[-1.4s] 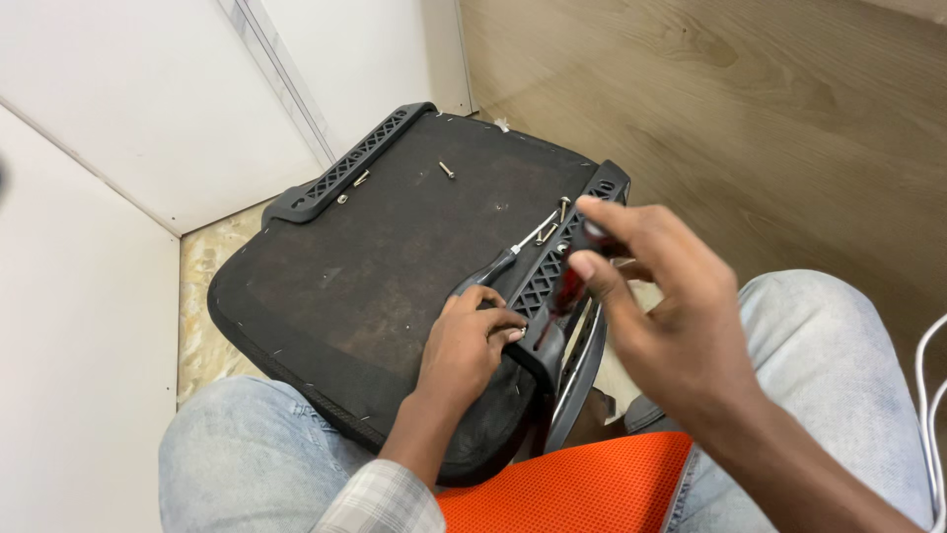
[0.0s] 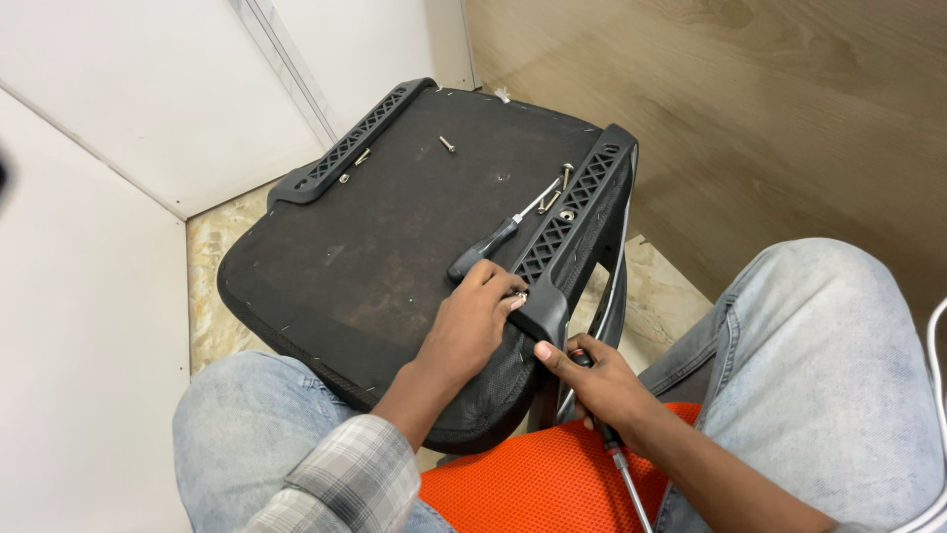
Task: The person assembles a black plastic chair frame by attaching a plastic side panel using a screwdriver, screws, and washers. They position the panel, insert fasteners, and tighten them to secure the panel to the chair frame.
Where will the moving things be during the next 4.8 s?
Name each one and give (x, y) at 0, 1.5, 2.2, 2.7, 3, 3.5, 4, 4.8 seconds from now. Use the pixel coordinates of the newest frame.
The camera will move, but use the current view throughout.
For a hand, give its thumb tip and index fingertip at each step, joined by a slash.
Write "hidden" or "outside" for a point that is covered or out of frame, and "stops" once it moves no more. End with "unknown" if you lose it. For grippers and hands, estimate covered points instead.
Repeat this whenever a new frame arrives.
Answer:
left hand: (516, 300)/(518, 291) (521, 304)/(530, 302) (517, 303)/(512, 298) (497, 301)/(522, 293) (499, 309)/(517, 302) (502, 311)/(508, 301) (501, 312)/(515, 298) (497, 305)/(505, 303)
right hand: (536, 346)/(558, 377) (539, 347)/(550, 364) (527, 365)/(564, 363) stops

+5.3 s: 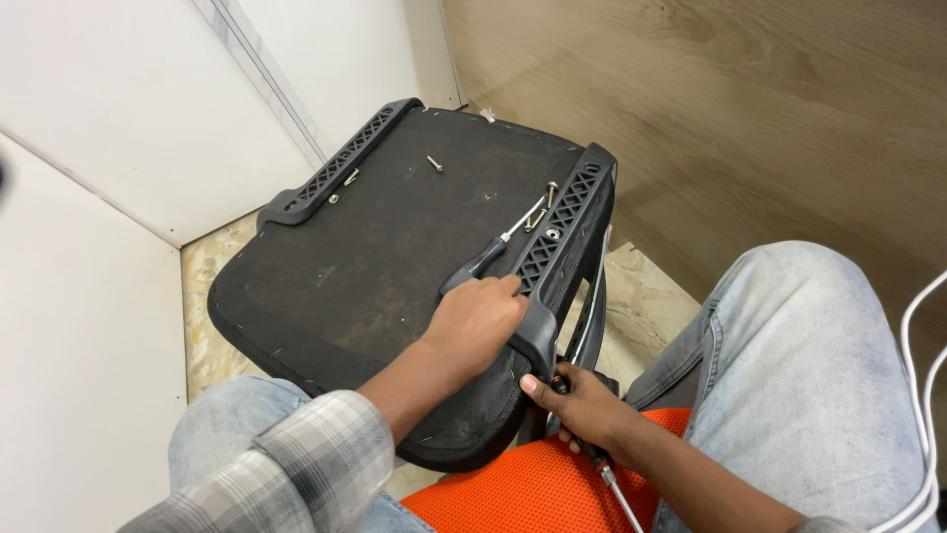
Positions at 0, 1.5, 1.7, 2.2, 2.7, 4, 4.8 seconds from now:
red and black screwdriver: (595, 453) (595, 280) (569, 247) (535, 261) (514, 257) (551, 307) (567, 324)
left hand: (498, 321)/(508, 315) (510, 317)/(513, 308) (515, 322)/(510, 304) (512, 320)/(515, 315) (522, 321)/(511, 318) (515, 327)/(516, 315) (547, 328)/(570, 328)
right hand: (521, 380)/(545, 395) (580, 237)/(587, 217) (556, 204)/(577, 177) (517, 242)/(537, 212) (483, 261)/(496, 225) (534, 310)/(584, 312) (539, 336)/(579, 310)

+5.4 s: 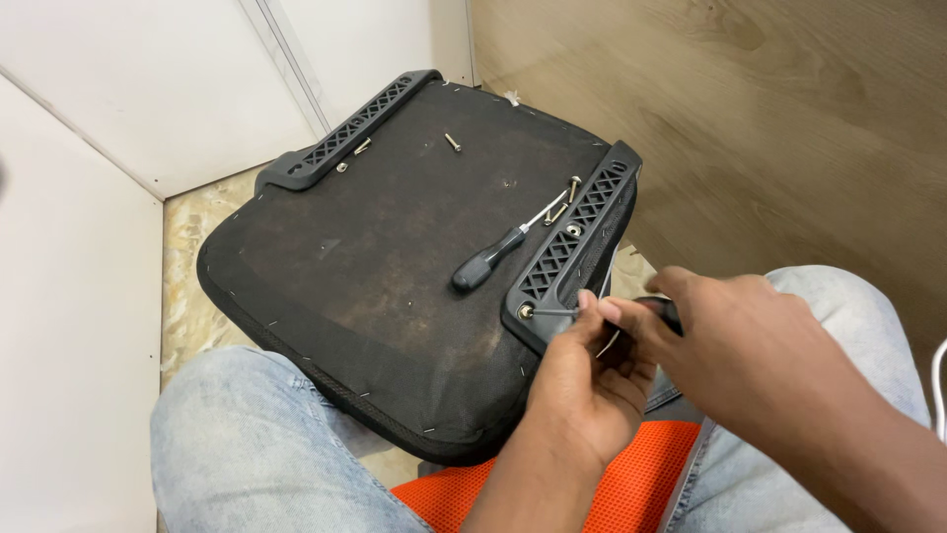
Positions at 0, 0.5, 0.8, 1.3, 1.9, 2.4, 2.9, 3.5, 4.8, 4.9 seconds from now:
red and black screwdriver: (629, 312) (594, 261) (545, 263) (509, 234) (521, 220) (536, 230) (595, 272) (597, 323) (604, 329) (599, 321)
left hand: (582, 294)/(618, 308) (558, 274)/(589, 281) (544, 299)/(521, 257) (532, 255)/(523, 223) (531, 248)/(525, 228) (556, 288)/(545, 273) (541, 318)/(543, 313) (573, 344)/(593, 304) (596, 342)/(583, 318) (582, 339)/(574, 300)
right hand: (631, 315)/(668, 314) (593, 275)/(597, 238) (550, 262)/(530, 202) (484, 200)/(491, 156) (499, 188)/(508, 165) (513, 187)/(522, 168) (573, 248)/(585, 238) (575, 321)/(603, 297) (623, 358)/(661, 370) (617, 339)/(632, 336)

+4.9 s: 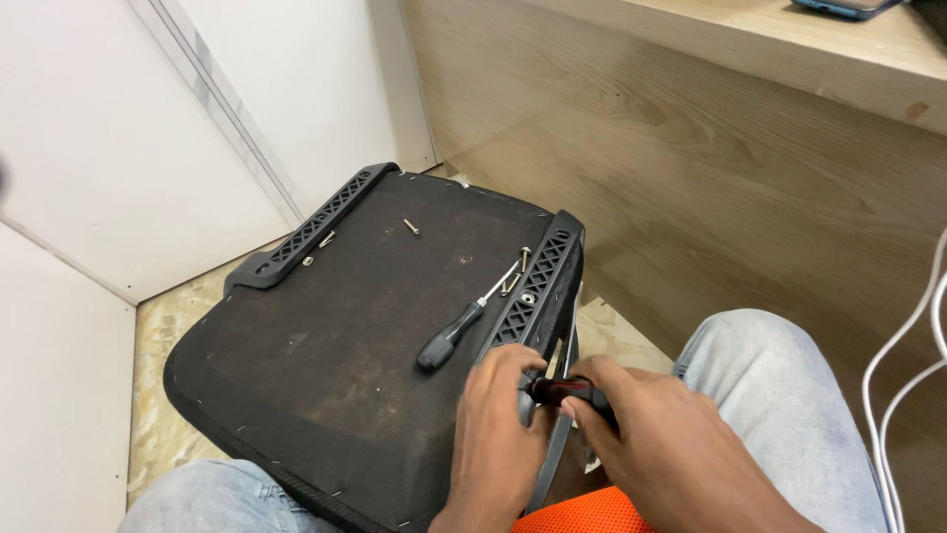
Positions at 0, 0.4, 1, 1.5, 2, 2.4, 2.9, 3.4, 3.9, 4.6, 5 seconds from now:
red and black screwdriver: (559, 391) (555, 389) (567, 420) (572, 416) (572, 431) (577, 433) (586, 420) (583, 418) (576, 423) (570, 420) (569, 416)
left hand: (548, 409)/(536, 372) (507, 418)/(556, 415) (519, 389)/(561, 392) (523, 388)/(561, 400) (530, 400)/(558, 399) (534, 393)/(560, 398) (535, 394)/(564, 397) (541, 398)/(573, 400) (538, 401)/(569, 407) (525, 395)/(552, 408) (527, 391)/(561, 413)
right hand: (574, 409)/(591, 402) (592, 437)/(554, 378) (564, 448)/(572, 404) (580, 444)/(603, 423) (570, 454)/(586, 410) (574, 451)/(590, 412) (603, 454)/(628, 431) (589, 439)/(609, 422) (573, 445)/(579, 398) (568, 442)/(574, 411) (556, 421)/(577, 403)

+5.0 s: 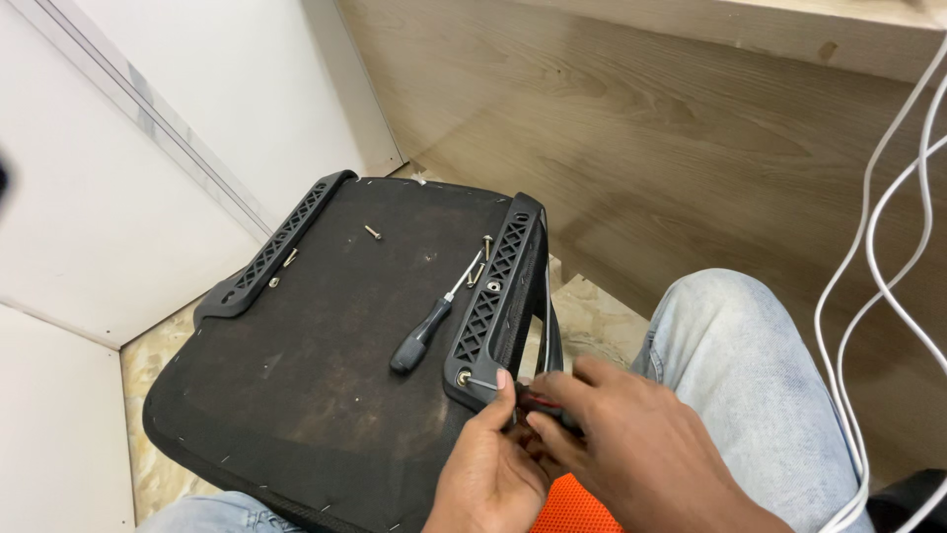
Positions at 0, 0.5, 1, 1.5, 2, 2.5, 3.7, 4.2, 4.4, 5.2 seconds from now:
red and black screwdriver: (537, 401) (537, 403) (542, 399) (540, 406) (543, 386) (543, 393) (555, 403) (557, 391) (563, 390) (550, 391)
left hand: (497, 383)/(534, 399) (494, 378)/(521, 380) (512, 388)/(536, 386) (506, 380)/(536, 383) (503, 383)/(532, 383) (508, 381)/(536, 387) (515, 385)/(544, 392) (518, 373)/(543, 378) (522, 376)/(544, 377) (512, 378)/(535, 381)
right hand: (518, 409)/(541, 387) (530, 425)/(541, 399) (551, 422)/(568, 405) (523, 425)/(531, 388) (533, 397)/(577, 391) (557, 418)/(596, 416) (559, 424)/(565, 391) (559, 410)/(563, 371) (579, 409)/(588, 381) (558, 411)/(580, 385)

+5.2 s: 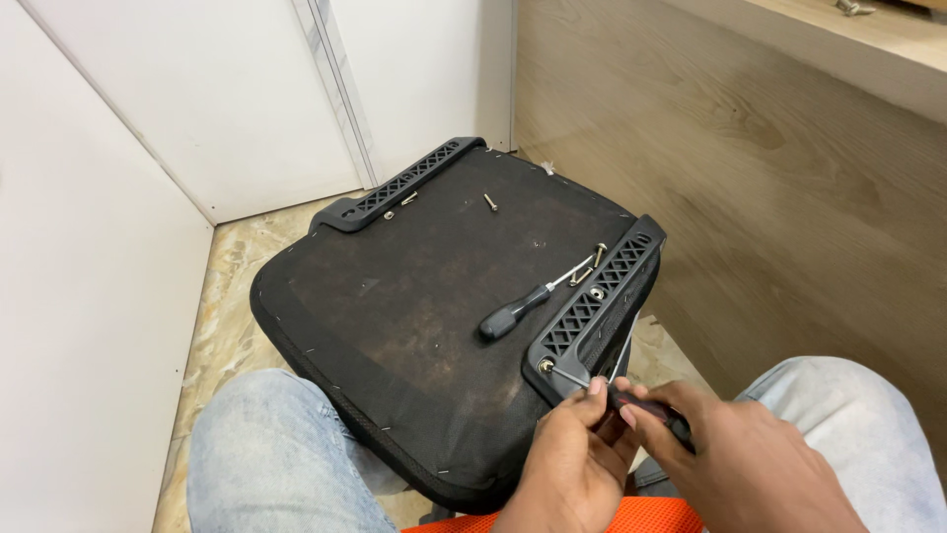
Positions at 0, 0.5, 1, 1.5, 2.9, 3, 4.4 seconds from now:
left hand: (592, 376)/(614, 388) (595, 367)/(621, 395) (594, 374)/(618, 395) (589, 383)/(612, 395) (582, 366)/(610, 387) (581, 366)/(610, 386) (617, 378)/(633, 391)
right hand: (633, 424)/(659, 408) (618, 427)/(626, 390) (634, 449)/(655, 434) (643, 432)/(662, 415) (638, 421)/(659, 404) (649, 423)/(670, 417) (679, 444)/(697, 423)

